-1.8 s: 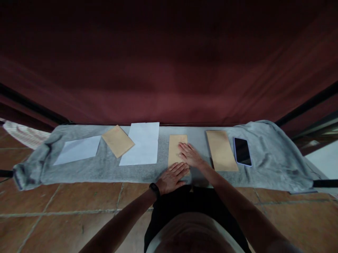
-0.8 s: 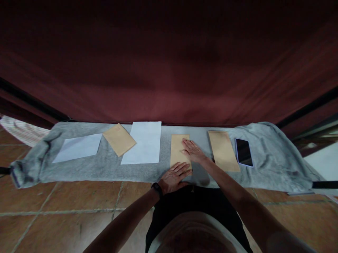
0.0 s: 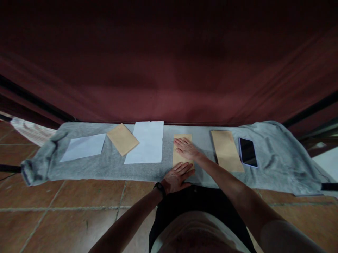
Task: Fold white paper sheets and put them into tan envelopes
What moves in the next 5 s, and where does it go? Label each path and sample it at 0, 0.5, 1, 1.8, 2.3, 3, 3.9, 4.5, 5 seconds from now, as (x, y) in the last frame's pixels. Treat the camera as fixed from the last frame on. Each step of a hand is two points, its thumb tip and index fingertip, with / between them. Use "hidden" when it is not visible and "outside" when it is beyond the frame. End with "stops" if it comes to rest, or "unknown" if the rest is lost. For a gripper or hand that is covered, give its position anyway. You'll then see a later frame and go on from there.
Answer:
left hand: (191, 186)/(195, 172) (190, 184)/(193, 173) (188, 182)/(192, 173) (187, 185)/(191, 174) (189, 183)/(191, 175) (192, 153)/(193, 144) (190, 166)/(194, 157) (188, 177)/(191, 167) (183, 174)/(188, 170)
right hand: (177, 150)/(173, 142) (180, 153)/(176, 146) (184, 158)/(181, 149) (191, 180)/(188, 167) (194, 180)/(188, 171) (194, 179)/(188, 171) (194, 179)/(188, 172) (194, 179)/(188, 173) (194, 174)/(189, 173)

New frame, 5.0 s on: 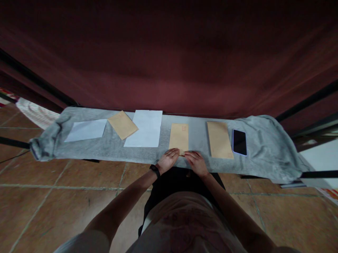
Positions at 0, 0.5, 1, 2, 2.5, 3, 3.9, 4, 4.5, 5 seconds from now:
left hand: (176, 158)/(181, 155) (179, 161)/(185, 157) (175, 158)/(179, 155) (176, 159)/(181, 157) (177, 158)/(181, 155) (177, 156)/(181, 153) (188, 138)/(189, 130) (186, 137)/(187, 129) (181, 162)/(184, 152) (174, 156)/(174, 147)
right hand: (187, 158)/(182, 157) (192, 159)/(187, 156) (183, 147)/(180, 139) (186, 145)/(183, 137) (189, 151)/(184, 146) (180, 167)/(178, 157) (180, 166)/(179, 156) (180, 167)/(179, 156) (181, 166)/(181, 155) (181, 166)/(185, 153)

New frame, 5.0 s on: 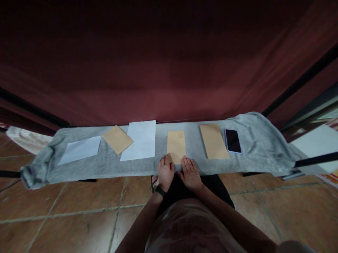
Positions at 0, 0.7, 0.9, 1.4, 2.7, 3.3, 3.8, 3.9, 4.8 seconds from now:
small tan envelope with red stamp mark: (176, 147) (188, 137) (190, 142) (184, 146) stops
left hand: (172, 163)/(170, 155) (182, 152)/(176, 147) (183, 155)/(177, 150) (176, 160)/(176, 154) (191, 140)/(192, 133) (192, 155)/(195, 147) (192, 164)/(197, 156) (192, 166)/(197, 158) (189, 179)/(193, 165)
right hand: (179, 172)/(181, 159) (187, 152)/(183, 155) (186, 154)/(181, 159) (184, 161)/(179, 169) (191, 167)/(186, 166) (194, 163)/(191, 169) (194, 162)/(191, 168) (195, 161)/(193, 168) (183, 145)/(183, 137)

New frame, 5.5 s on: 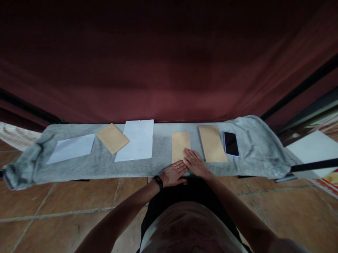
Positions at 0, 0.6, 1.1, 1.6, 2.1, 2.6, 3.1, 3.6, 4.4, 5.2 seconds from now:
left hand: (186, 181)/(189, 169) (181, 181)/(184, 170) (180, 170)/(182, 159) (190, 162)/(189, 151) (186, 148)/(183, 139) (192, 143)/(189, 135) (187, 147)/(185, 139) (186, 161)/(187, 151) (182, 164)/(184, 154) (183, 164)/(185, 155)
right hand: (185, 162)/(183, 152) (187, 173)/(186, 161) (183, 171)/(183, 160) (187, 172)/(188, 160) (186, 171)/(188, 160) (186, 171)/(188, 159) (185, 171)/(188, 160) (186, 172)/(188, 160) (183, 164)/(183, 155) (183, 142)/(185, 135)

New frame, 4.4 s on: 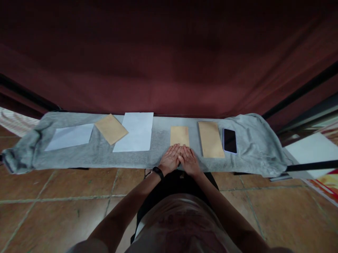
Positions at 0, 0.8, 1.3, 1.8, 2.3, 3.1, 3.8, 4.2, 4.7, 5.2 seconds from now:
left hand: (179, 158)/(181, 148) (181, 158)/(183, 149) (181, 158)/(182, 149) (180, 158)/(182, 149) (181, 158)/(183, 149) (188, 148)/(190, 140) (183, 160)/(187, 155) (188, 156)/(190, 155) (175, 153)/(174, 155) (173, 156)/(172, 163)
right hand: (180, 158)/(181, 149) (181, 137)/(184, 130) (182, 148)/(185, 139) (182, 162)/(184, 151) (187, 170)/(185, 159) (188, 168)/(185, 160) (190, 165)/(187, 157) (193, 164)/(192, 154) (189, 164)/(186, 154) (182, 169)/(179, 159)

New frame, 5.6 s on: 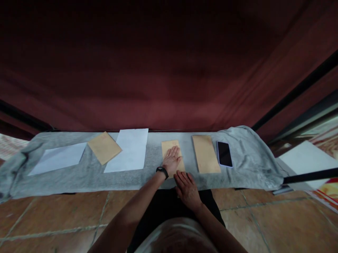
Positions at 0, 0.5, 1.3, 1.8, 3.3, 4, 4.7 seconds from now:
small tan envelope with red stamp mark: (173, 158) (173, 158) (173, 159) (173, 159) (173, 159) (172, 157) (181, 158)
left hand: (181, 158)/(180, 150) (181, 162)/(183, 154) (182, 187)/(179, 170) (177, 188)/(177, 172) (181, 193)/(181, 178) (169, 173)/(164, 163) (181, 173)/(179, 167)
right hand: (177, 187)/(174, 176) (180, 186)/(176, 175) (183, 185)/(180, 175) (176, 187)/(175, 175) (181, 186)/(179, 175) (178, 181)/(178, 170) (182, 174)/(179, 177)

